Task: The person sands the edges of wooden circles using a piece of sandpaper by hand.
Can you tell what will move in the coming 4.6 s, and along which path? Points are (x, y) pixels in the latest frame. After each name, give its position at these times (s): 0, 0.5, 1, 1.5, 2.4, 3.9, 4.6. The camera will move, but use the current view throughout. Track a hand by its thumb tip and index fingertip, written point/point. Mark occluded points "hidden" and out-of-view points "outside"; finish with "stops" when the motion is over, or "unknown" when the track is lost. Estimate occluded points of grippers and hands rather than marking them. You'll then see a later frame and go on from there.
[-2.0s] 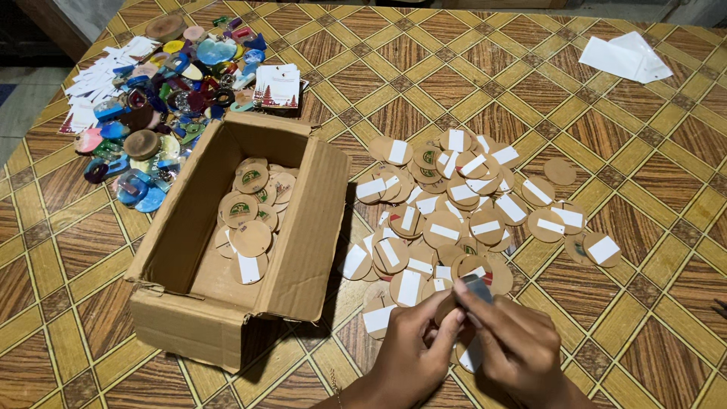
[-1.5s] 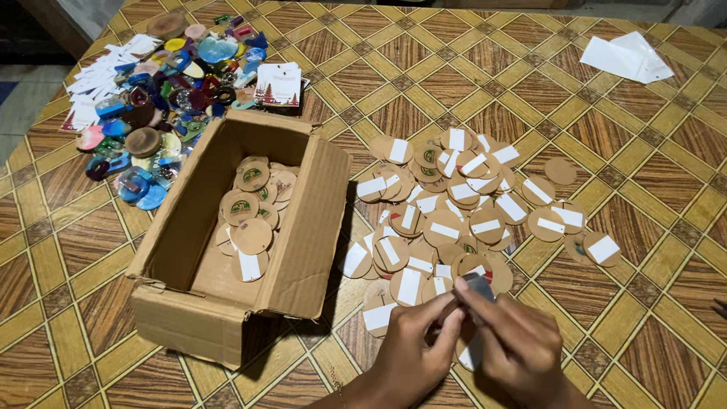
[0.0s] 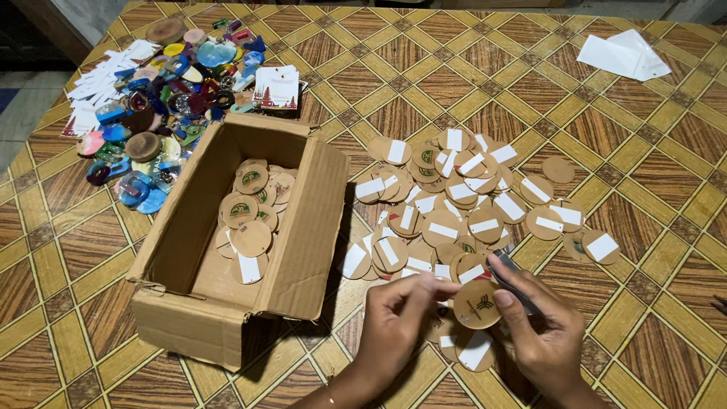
round wooden disc with printed logo: (477, 304) (470, 305) (460, 299) (451, 293) (441, 300) (437, 291) (441, 294)
dark gray sandpaper piece: (511, 284) (503, 285) (501, 280) (484, 281) (453, 303) (478, 294) (486, 276)
left hand: (435, 279)/(463, 287) (453, 293)/(458, 301) (460, 298)/(465, 286) (457, 304)/(458, 279) (447, 301)/(457, 281) (439, 287)/(443, 268) (442, 288)/(449, 274)
right hand: (499, 295)/(495, 261) (489, 299)/(484, 269) (492, 295)/(482, 258) (476, 304)/(467, 266) (473, 330)/(442, 301) (483, 310)/(464, 286) (491, 292)/(476, 270)

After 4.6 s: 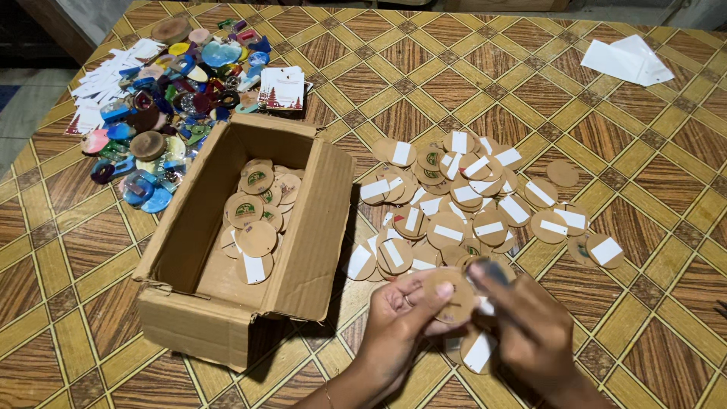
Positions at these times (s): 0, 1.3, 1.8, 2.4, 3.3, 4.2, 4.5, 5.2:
round wooden disc with printed logo: (448, 295) (453, 298) (462, 311) (451, 299) (464, 312) (471, 323) (470, 331) (461, 328)
dark gray sandpaper piece: (492, 278) (498, 295) (494, 293) (503, 286) (488, 295) (501, 302) (507, 314) (496, 340)
left hand: (449, 290)/(454, 276) (466, 305)/(461, 294) (477, 318)/(470, 311) (464, 305)/(463, 295) (475, 316)/(464, 324) (447, 322)/(478, 309) (446, 325)/(474, 305) (447, 327)/(465, 305)
right hand: (497, 294)/(482, 272) (500, 298)/(468, 280) (495, 300)/(463, 281) (514, 291)/(476, 273) (490, 303)/(461, 289) (498, 327)/(486, 303) (497, 328)/(492, 316) (481, 348)/(477, 332)

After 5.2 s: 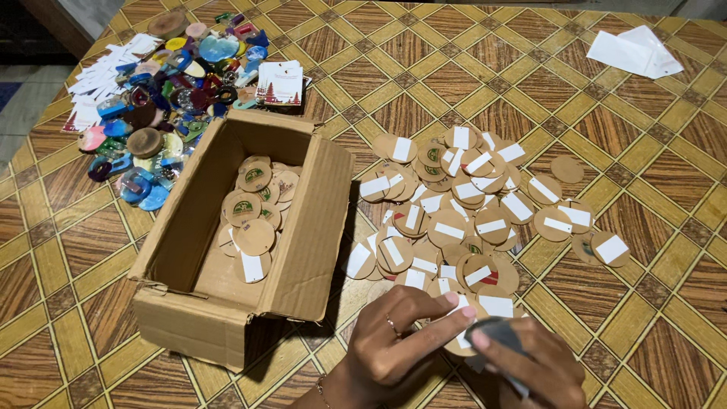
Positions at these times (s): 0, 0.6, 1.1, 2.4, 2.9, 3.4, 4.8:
round wooden disc with printed logo: (462, 332) (455, 329) (459, 332) (449, 287) (451, 292) (454, 293) (439, 281)
dark gray sandpaper piece: (499, 342) (497, 337) (496, 336) (507, 290) (501, 289) (509, 290) (490, 301)
left hand: (447, 331)/(466, 309) (463, 334)/(465, 320) (445, 345)/(462, 320) (460, 292)/(470, 290) (465, 299)/(459, 297) (459, 295)/(460, 288) (462, 304)/(456, 264)
right hand: (483, 350)/(479, 334) (474, 345)/(478, 329) (484, 336)/(480, 329) (511, 294)/(478, 273) (496, 292)/(469, 271) (504, 285)/(488, 270) (467, 314)/(472, 276)

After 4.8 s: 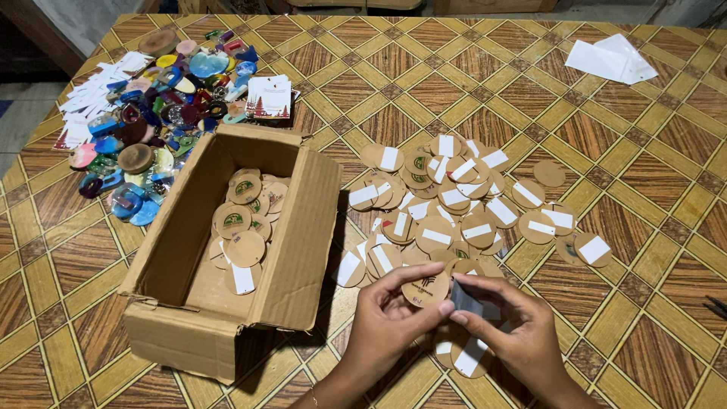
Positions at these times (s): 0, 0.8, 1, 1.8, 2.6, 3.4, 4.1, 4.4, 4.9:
round wooden disc with printed logo: (425, 285) (410, 275) (409, 275) (405, 270) (408, 275) (411, 281) (404, 281) (407, 285) (428, 294)
dark gray sandpaper piece: (476, 303) (463, 310) (463, 310) (442, 280) (460, 296) (460, 293) (455, 306) (457, 310) (473, 295)
left hand: (448, 307)/(441, 268) (435, 293)/(425, 259) (435, 291)/(425, 259) (431, 289)/(423, 256) (435, 293)/(428, 265) (441, 301)/(431, 266) (438, 295)/(426, 267) (441, 301)/(430, 275) (445, 304)/(448, 290)
right hand: (455, 317)/(458, 279) (493, 286)/(472, 281) (490, 285)/(468, 278) (491, 311)/(482, 292) (471, 311)/(470, 280) (459, 318)/(471, 288) (464, 308)/(459, 299) (461, 314)/(468, 311) (474, 301)/(466, 274)

